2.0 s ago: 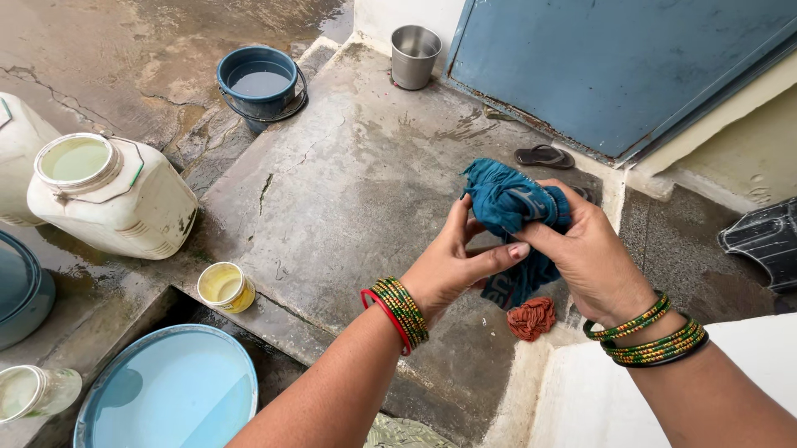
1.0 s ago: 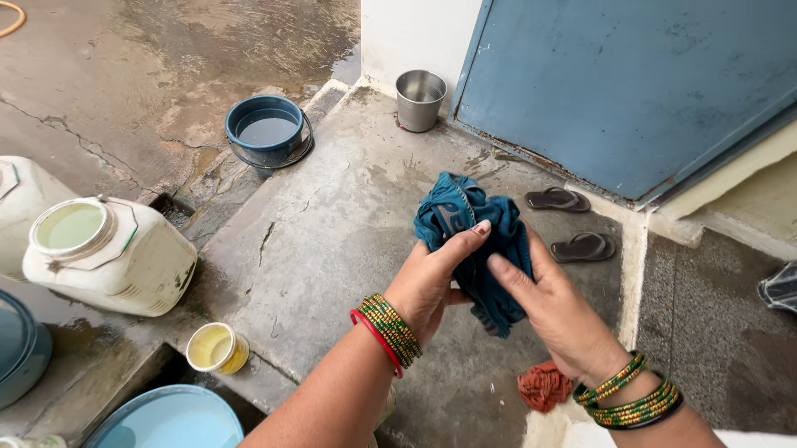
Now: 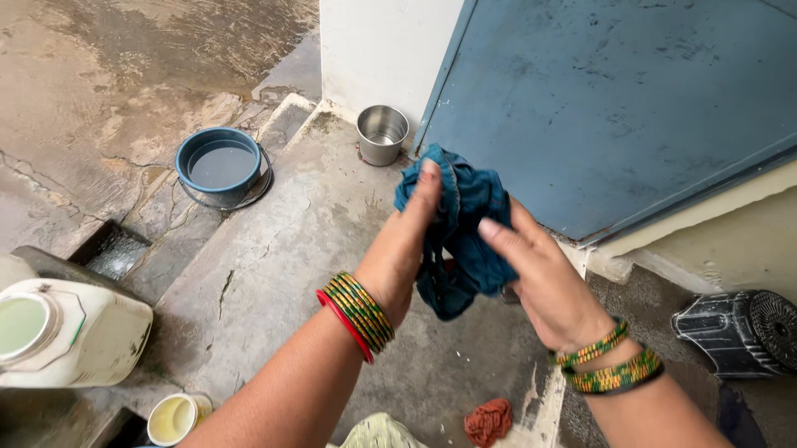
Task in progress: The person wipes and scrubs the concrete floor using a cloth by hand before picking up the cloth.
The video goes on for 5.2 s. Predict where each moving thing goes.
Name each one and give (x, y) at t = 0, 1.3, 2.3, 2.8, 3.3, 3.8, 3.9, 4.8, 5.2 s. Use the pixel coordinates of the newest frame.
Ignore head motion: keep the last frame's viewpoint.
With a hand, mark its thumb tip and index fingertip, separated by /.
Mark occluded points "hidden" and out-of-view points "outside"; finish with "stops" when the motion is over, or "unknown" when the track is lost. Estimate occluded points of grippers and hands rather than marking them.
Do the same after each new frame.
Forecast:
teal blue cloth: (457, 224) (524, 110) (623, 23) outside outside outside outside outside outside
left hand: (433, 170)/(466, 193) (501, 40)/(545, 75) outside outside outside outside outside outside outside
right hand: (482, 229)/(472, 185) (549, 129)/(566, 79) (653, 38)/outside outside outside outside outside outside outside

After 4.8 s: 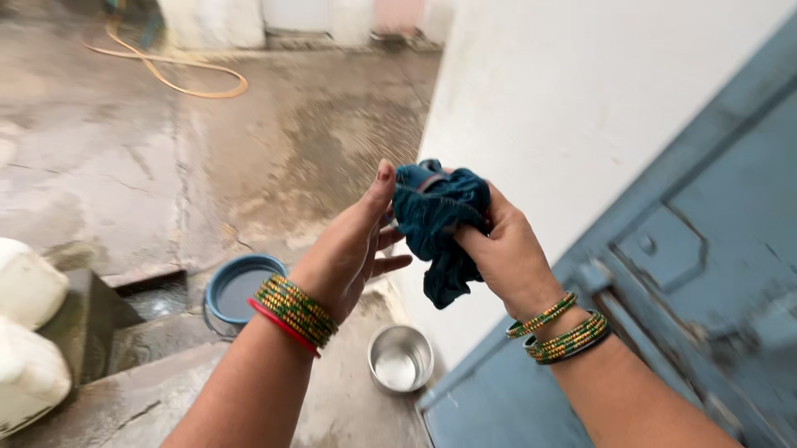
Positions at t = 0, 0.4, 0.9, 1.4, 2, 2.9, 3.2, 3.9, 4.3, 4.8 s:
teal blue cloth: (440, 224) (330, 161) (302, 126) (301, 101) (298, 101) (262, 80) (241, 68) (200, 69) (189, 68) (200, 46)
left hand: (386, 162)/(430, 178) (272, 115)/(307, 130) (268, 96)/(288, 106) (270, 104)/(278, 107) (273, 114)/(282, 106) (262, 167)/(263, 168) (243, 161)/(244, 166) (197, 80)/(202, 85) (190, 78)/(190, 80) (196, 46)/(200, 47)
right hand: (450, 216)/(446, 176) (337, 159)/(331, 132) (316, 132)/(312, 110) (308, 94)/(303, 80) (303, 91)/(297, 81) (267, 71)/(263, 75) (245, 59)/(241, 61) (200, 61)/(196, 61) (190, 61)/(186, 61) (207, 46)/(205, 46)

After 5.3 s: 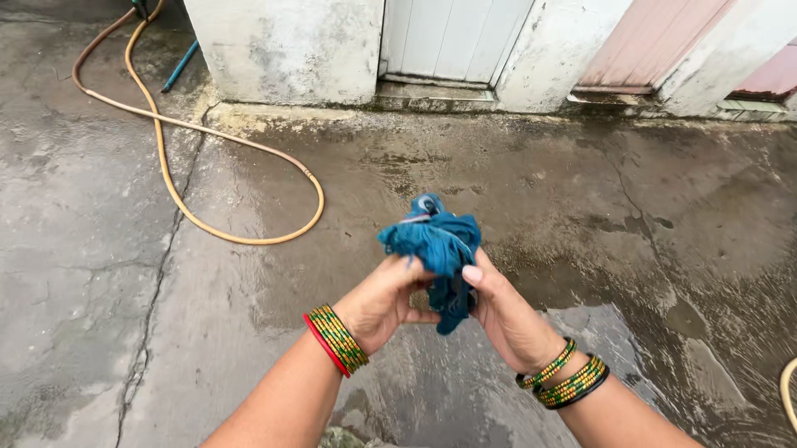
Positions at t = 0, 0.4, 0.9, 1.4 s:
teal blue cloth: (436, 253) (471, 194) (485, 169) (473, 135)
left hand: (424, 255)/(437, 237) (480, 183)/(486, 191) (491, 188)/(501, 163) (461, 147)/(465, 113)
right hand: (471, 270)/(447, 237) (500, 163)/(484, 154) (489, 153)/(495, 125) (477, 131)/(489, 107)

